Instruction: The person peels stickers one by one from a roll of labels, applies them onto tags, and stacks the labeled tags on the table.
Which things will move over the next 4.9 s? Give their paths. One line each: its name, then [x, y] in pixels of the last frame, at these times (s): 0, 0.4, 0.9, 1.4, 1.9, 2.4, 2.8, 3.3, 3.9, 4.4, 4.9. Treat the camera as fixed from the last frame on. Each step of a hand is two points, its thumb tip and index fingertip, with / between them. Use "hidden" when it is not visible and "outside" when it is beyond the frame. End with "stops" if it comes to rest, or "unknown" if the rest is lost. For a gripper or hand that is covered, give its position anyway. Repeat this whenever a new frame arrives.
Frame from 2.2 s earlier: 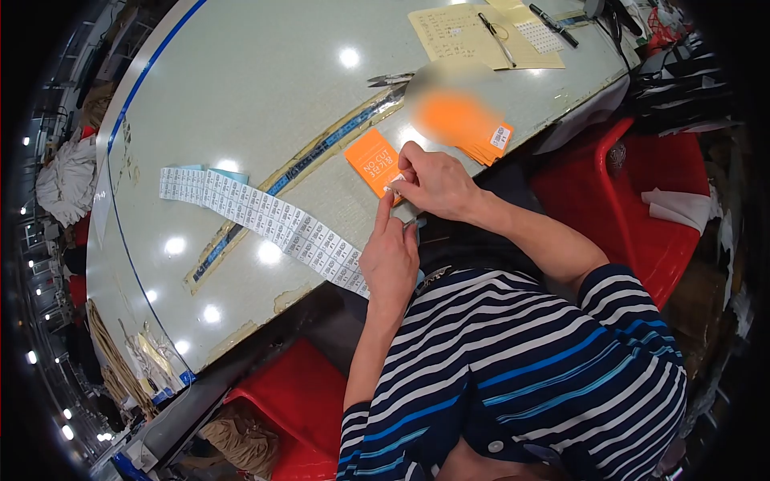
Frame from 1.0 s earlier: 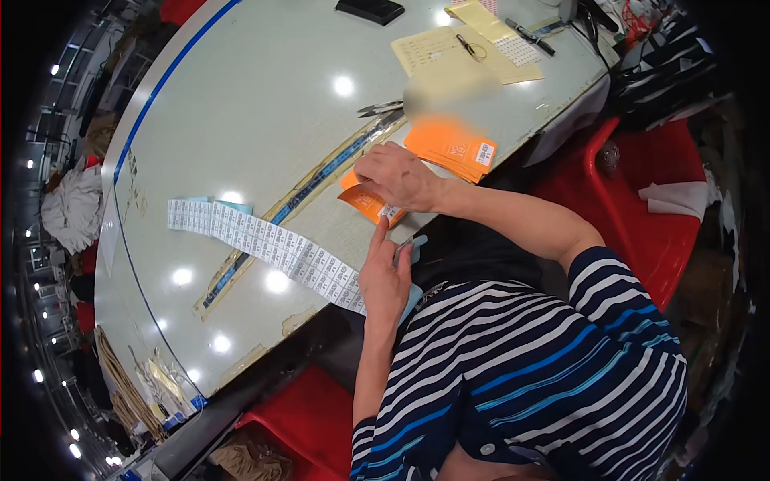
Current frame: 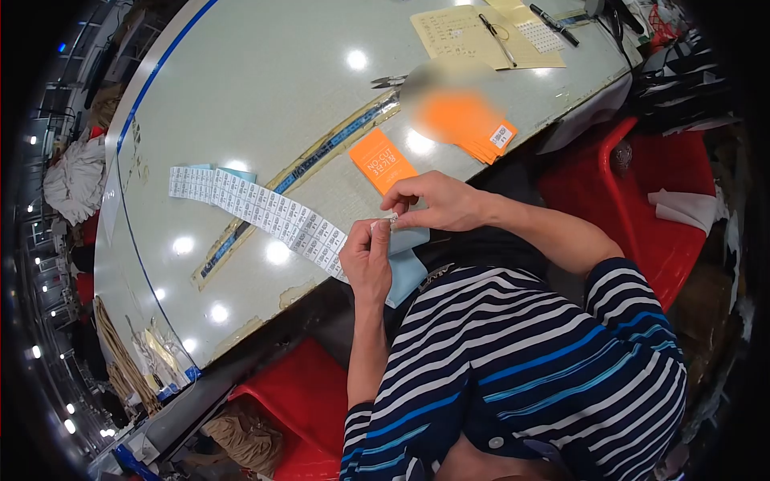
strip of white labels on blue backing: [292, 224] [294, 224] [294, 224] [294, 224] [293, 224] [296, 227] [291, 226] [290, 225] [279, 210] [292, 225] [292, 225]
stack of labeled orange tags: [469, 125] [469, 125] [469, 125] [469, 125] [469, 125] [469, 125] [469, 125] [469, 125] [469, 125] [489, 124] [515, 156]
orange tag: [383, 162] [383, 162] [383, 162] [383, 162] [383, 162] [383, 162] [383, 162] [385, 170] [475, 121] [489, 123] hidden
white sticker: [387, 221] [390, 219] [400, 179] [398, 185] [399, 186] [397, 183] [401, 183] [399, 184] [496, 136] [501, 135] hidden
left hand: [386, 222]/[386, 227] [391, 233]/[387, 237] [407, 233]/[403, 230] [406, 235]/[403, 230] [409, 234]/[406, 229] [413, 232]/[405, 236] [413, 234]/[405, 238] [413, 235]/[406, 237] [284, 218]/[283, 212] [449, 114]/[425, 95] [492, 147]/[469, 116]
right hand: [399, 223]/[397, 212] [398, 206]/[397, 201] [405, 171]/[406, 160] [404, 176]/[406, 165] [404, 176]/[407, 165] [406, 176]/[412, 160] [389, 156]/[388, 134] [374, 152]/[378, 139] [455, 90]/[463, 87] [520, 133]/[522, 144] [515, 150]/[502, 150]

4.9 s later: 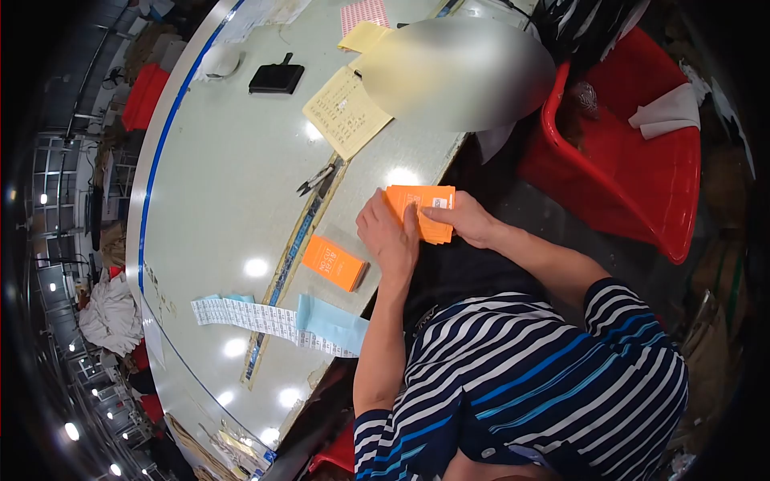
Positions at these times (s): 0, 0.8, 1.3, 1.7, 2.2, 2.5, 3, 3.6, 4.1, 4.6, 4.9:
strip of white labels on blue backing: [295, 326] [295, 326] [295, 326] [295, 326] [295, 326] [295, 326] [295, 326] [299, 324] [297, 333] [315, 383] [308, 403]
stack of labeled orange tags: [421, 212] [391, 177] [385, 187] [384, 189] [356, 241] [299, 203] [267, 180] [273, 171] stops
left hand: [407, 206]/[374, 190] [363, 185]/[360, 181] [356, 183]/[354, 179] [356, 177]/[353, 180] [281, 230]/[293, 228] [252, 306]/[256, 300] [285, 343]/[285, 343] [290, 341]/[286, 343] [303, 338]/[284, 342] [289, 404]/[274, 399] [300, 427]/[275, 419]
right hand: [424, 201]/[419, 202] [386, 174]/[393, 162] [385, 157]/[387, 163] [380, 157]/[391, 166] [331, 255]/[345, 248] [288, 212]/[302, 213] [258, 211]/[267, 199] outside [313, 333]/[309, 331] [376, 361]/[372, 348] [311, 384]/[312, 380]

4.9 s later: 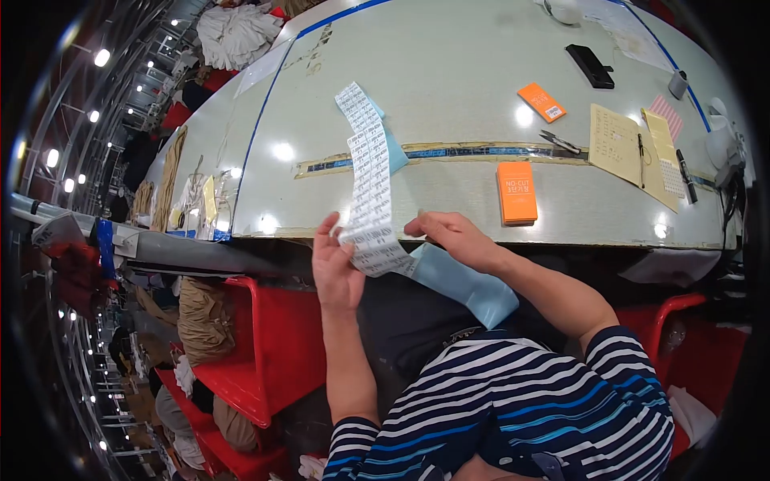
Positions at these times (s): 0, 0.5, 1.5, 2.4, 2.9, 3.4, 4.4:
strip of white labels on blue backing: [378, 240] [394, 249] [316, 198] [416, 230] [460, 237] [470, 226] [486, 239]
left hand: [349, 246]/[334, 214] [334, 231]/[387, 218] [301, 231]/[298, 185] [402, 220]/[406, 205] [453, 238]/[459, 227] [458, 225]/[453, 210] [474, 223]/[477, 229]
right hand: [416, 231]/[411, 230] [437, 313]/[436, 307] [475, 268]/[470, 257] [458, 286]/[451, 275] [481, 220]/[482, 197] [485, 219]/[485, 207] [527, 203]/[525, 195]

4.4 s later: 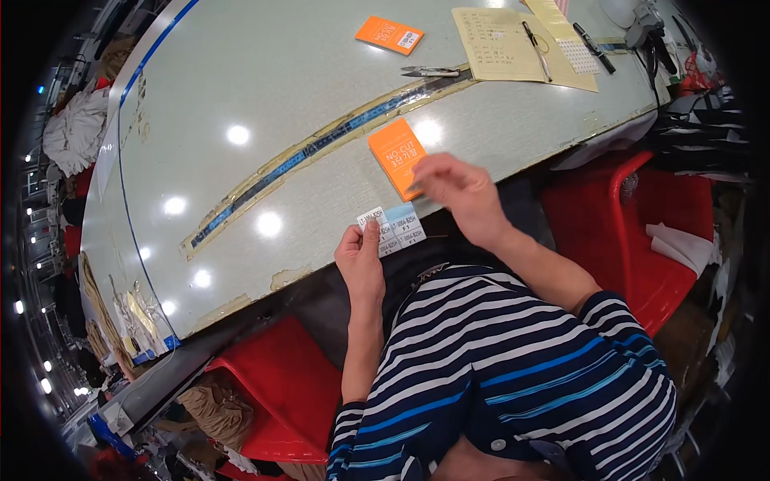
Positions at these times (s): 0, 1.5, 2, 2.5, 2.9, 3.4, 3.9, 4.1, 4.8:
strip of white labels on blue backing: [395, 230] [434, 227] [435, 232] [438, 228] [410, 223] [405, 223] [412, 225] [426, 225] [433, 219]
orange tag: [399, 156] [399, 156] [399, 156] [403, 166] [492, 129] stops
white sticker: [416, 186] [415, 182] [418, 181] [416, 184] [502, 149] stops
white sticker: hidden hidden hidden hidden hidden [384, 217] [397, 199] [420, 155] [417, 183]
left hand: [373, 224]/[380, 228] [423, 218]/[415, 221] [424, 220]/[414, 226] [423, 224]/[413, 231] [389, 224]/[388, 227] [388, 220]/[389, 226] [394, 224]/[393, 234] [408, 227]/[402, 233] [419, 226]/[410, 227]
right hand: [421, 185]/[415, 176] [420, 174]/[427, 158] [412, 151]/[409, 121] [399, 136]/[402, 125] [481, 97]/[483, 89] [398, 214]/[397, 206] [402, 187]/[402, 176] [428, 155]/[425, 146] [424, 175]/[425, 161]

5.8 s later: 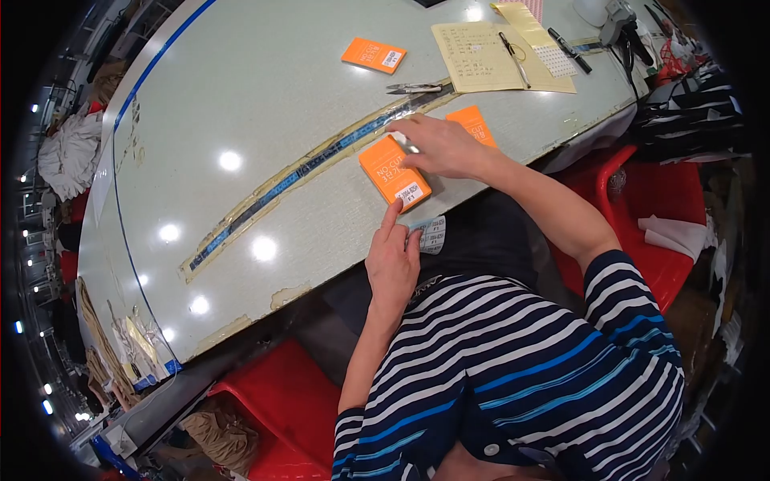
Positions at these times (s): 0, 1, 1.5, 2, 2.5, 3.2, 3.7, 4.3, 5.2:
strip of white labels on blue backing: [431, 234] [411, 224] [392, 221] [396, 226] [425, 228] [426, 231] [433, 240] [435, 243] [447, 238]
orange tag: [395, 173] [485, 141] stops
orange tag: hidden [393, 169] [393, 169] [393, 169] [393, 169] [393, 169] [393, 169] [396, 175] [436, 167]
white sticker: [409, 194] [495, 162] [496, 162] [496, 162] [496, 162] [496, 162] [496, 162] hidden hidden
white sticker: hidden hidden [406, 208] [409, 199] [412, 191] [408, 194] [407, 191] [411, 192] [441, 188]
left hand: [417, 235]/[408, 239] [394, 231]/[390, 237] [375, 228]/[377, 233] [373, 225]/[380, 231] [411, 231]/[403, 234] [412, 232]/[403, 235] [420, 233]/[412, 238] [421, 236]/[412, 241] [429, 240]/[422, 237]
right hand: [405, 165]/[405, 139] [470, 121]/[476, 109] [408, 221]/[406, 203] [408, 211]/[403, 199] [418, 184]/[413, 168] [411, 186]/[417, 174] [411, 191]/[420, 171] [394, 158]/[392, 139] [415, 133]/[420, 128]

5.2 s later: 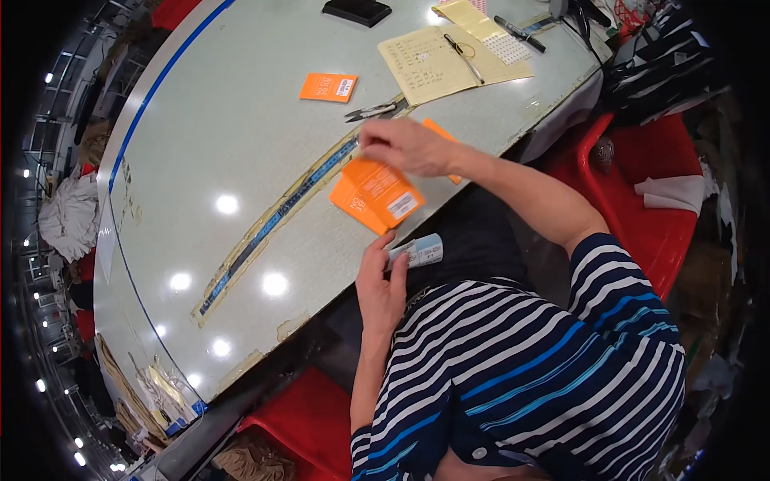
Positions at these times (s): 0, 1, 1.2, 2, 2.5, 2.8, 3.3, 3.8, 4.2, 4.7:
strip of white labels on blue backing: [420, 251] [371, 244] [376, 246] [405, 245] [413, 246] [413, 245] [416, 249] [418, 250] [411, 251] [395, 247]
orange tag: [385, 190] [426, 155] [426, 155] [426, 155] [426, 155] [426, 155] [426, 155] [426, 155] [426, 155] hidden
orange tag: [356, 204] [356, 204] [356, 204] [356, 204] [356, 204] [356, 204] [356, 204] [356, 204] [359, 204] [445, 151]
white sticker: [402, 206] [462, 168] [462, 168] [462, 168] [462, 168] [462, 168] [462, 168] [462, 168] [462, 168] hidden
white sticker: hidden [361, 246] [362, 243] [382, 197] [385, 215] [384, 215] [382, 214] [385, 213] [376, 220] [468, 161]
left hand: [403, 256]/[396, 254] [361, 254]/[364, 255] [363, 253]/[367, 261] [386, 259]/[382, 260] [396, 255]/[389, 251] [396, 255]/[390, 251] [402, 256]/[397, 259] [404, 257]/[400, 261] [398, 258]/[391, 263] [377, 261]/[374, 267]
right hand: [368, 159]/[373, 152] [373, 246]/[367, 232] [373, 239]/[369, 230] [384, 194]/[382, 188] [386, 209]/[386, 194] [384, 208]/[385, 195] [388, 208]/[390, 187] [365, 194]/[351, 172] [360, 187]/[356, 171] [416, 116]/[427, 117]

